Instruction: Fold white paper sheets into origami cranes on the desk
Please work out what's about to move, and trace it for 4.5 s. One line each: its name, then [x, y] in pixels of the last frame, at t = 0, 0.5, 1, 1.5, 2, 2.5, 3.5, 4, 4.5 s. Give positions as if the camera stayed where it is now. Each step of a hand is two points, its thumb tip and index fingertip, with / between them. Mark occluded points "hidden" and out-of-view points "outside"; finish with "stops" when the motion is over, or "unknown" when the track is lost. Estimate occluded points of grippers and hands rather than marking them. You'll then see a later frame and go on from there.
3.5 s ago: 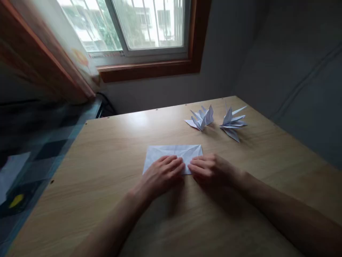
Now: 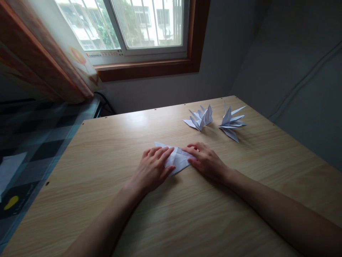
white paper sheet: [175, 158] [176, 158] [176, 156] [176, 160] [178, 149] [183, 158] [178, 153] [179, 153] [187, 153]
left hand: [173, 165]/[174, 150] [174, 173]/[181, 157] [175, 172]/[180, 166] [168, 179]/[180, 169] [170, 161]/[173, 160] [176, 158]/[170, 155] [188, 171]/[174, 141] [187, 170]/[176, 141] [194, 182]/[186, 148]
right hand: [190, 158]/[183, 150] [193, 155]/[187, 156] [200, 153]/[193, 155] [201, 152]/[193, 151] [200, 153]/[192, 141] [187, 157]/[187, 159] [177, 163]/[176, 151] [178, 161]/[177, 145] [182, 157]/[186, 147]

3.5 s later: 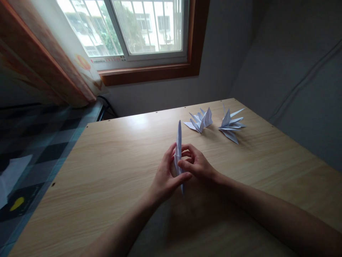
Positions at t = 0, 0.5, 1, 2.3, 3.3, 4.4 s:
white paper sheet: [179, 154] [180, 154] [187, 155] [179, 164] [179, 158] [180, 158]
left hand: [189, 172]/[175, 143] [188, 171]/[177, 143] [194, 182]/[186, 149] [179, 172]/[179, 154] [181, 174]/[169, 151] [172, 161]/[172, 164]
right hand: [178, 164]/[177, 152] [179, 162]/[178, 147] [183, 159]/[186, 148] [186, 180]/[180, 155] [192, 162]/[183, 152] [188, 161]/[192, 165]

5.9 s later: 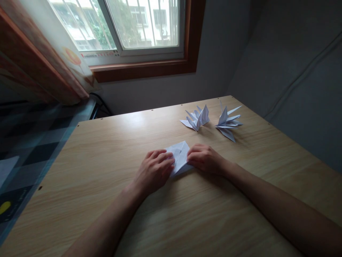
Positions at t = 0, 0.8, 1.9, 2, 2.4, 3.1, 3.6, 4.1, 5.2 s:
white paper sheet: [179, 158] [182, 159] [182, 163] [182, 163] [181, 166] [181, 162] [176, 155] [176, 157] [175, 158]
left hand: [171, 166]/[175, 162] [174, 170]/[181, 163] [177, 176]/[181, 158] [177, 175]/[180, 154] [177, 170]/[172, 167] [170, 168]/[169, 167] [169, 165]/[163, 174] [174, 169]/[168, 177] [173, 161]/[167, 140]
right hand: [188, 162]/[188, 165] [189, 154]/[190, 155] [186, 166]/[183, 156] [185, 172]/[190, 164] [190, 180]/[191, 164] [195, 153]/[193, 158] [179, 168]/[178, 170] [175, 170]/[172, 168] [183, 167]/[184, 168]

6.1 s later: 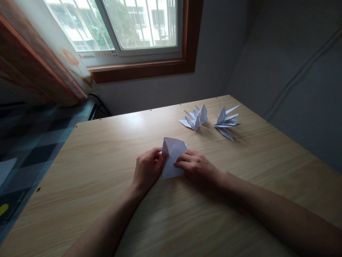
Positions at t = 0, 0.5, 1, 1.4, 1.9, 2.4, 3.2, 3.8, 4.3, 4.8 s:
white paper sheet: [173, 157] [176, 155] [178, 156] [180, 154] [180, 154] [181, 156] [181, 167] [180, 169] [181, 167] [175, 163]
left hand: [165, 154]/[165, 157] [173, 167]/[175, 167] [177, 167]/[173, 167] [176, 171]/[180, 166] [178, 173]/[183, 168] [179, 178]/[185, 169] [174, 165]/[176, 167] [169, 158]/[171, 160] [179, 175]/[176, 162] [169, 160]/[169, 157]
right hand: [183, 167]/[175, 168] [180, 169]/[173, 164] [189, 155]/[183, 155] [188, 157]/[189, 161] [186, 153]/[186, 134] [186, 149]/[188, 153] [183, 166]/[183, 170] [190, 157]/[184, 161] [179, 171]/[180, 151] [180, 163]/[181, 142]

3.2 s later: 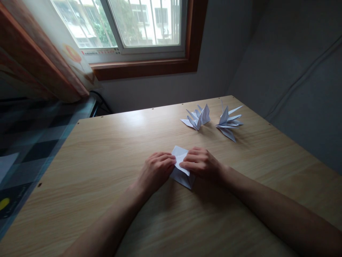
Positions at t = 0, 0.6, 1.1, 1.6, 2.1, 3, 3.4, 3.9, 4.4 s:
white paper sheet: [182, 166] [181, 168] [182, 166] [176, 162] [179, 156] [179, 155] [177, 151] [179, 151] [180, 151]
left hand: [175, 164]/[177, 166] [170, 157]/[172, 159] [180, 174]/[176, 161] [170, 159]/[170, 156] [160, 153]/[166, 147] [178, 171]/[171, 149] [173, 163]/[172, 164] [169, 158]/[170, 152] [179, 172]/[181, 159]
right hand: [183, 166]/[184, 170] [191, 157]/[185, 160] [180, 171]/[180, 150] [181, 162]/[182, 141] [183, 164]/[182, 163] [191, 160]/[185, 145] [185, 167]/[190, 165] [189, 158]/[187, 158] [191, 160]/[184, 160]

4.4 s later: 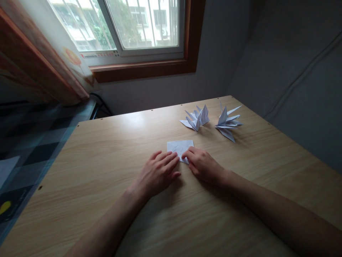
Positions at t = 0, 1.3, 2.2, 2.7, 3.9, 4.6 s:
white paper sheet: [180, 152] [179, 159] stops
left hand: [179, 173]/[181, 160] [176, 177]/[176, 166] [182, 180]/[179, 161] [183, 181]/[178, 150] [182, 183]/[170, 167] [182, 174]/[168, 167]
right hand: [191, 161]/[183, 161] [190, 155]/[187, 156] [182, 168]/[184, 159] [184, 163]/[180, 144] [188, 172]/[193, 165] [193, 158]/[187, 158]

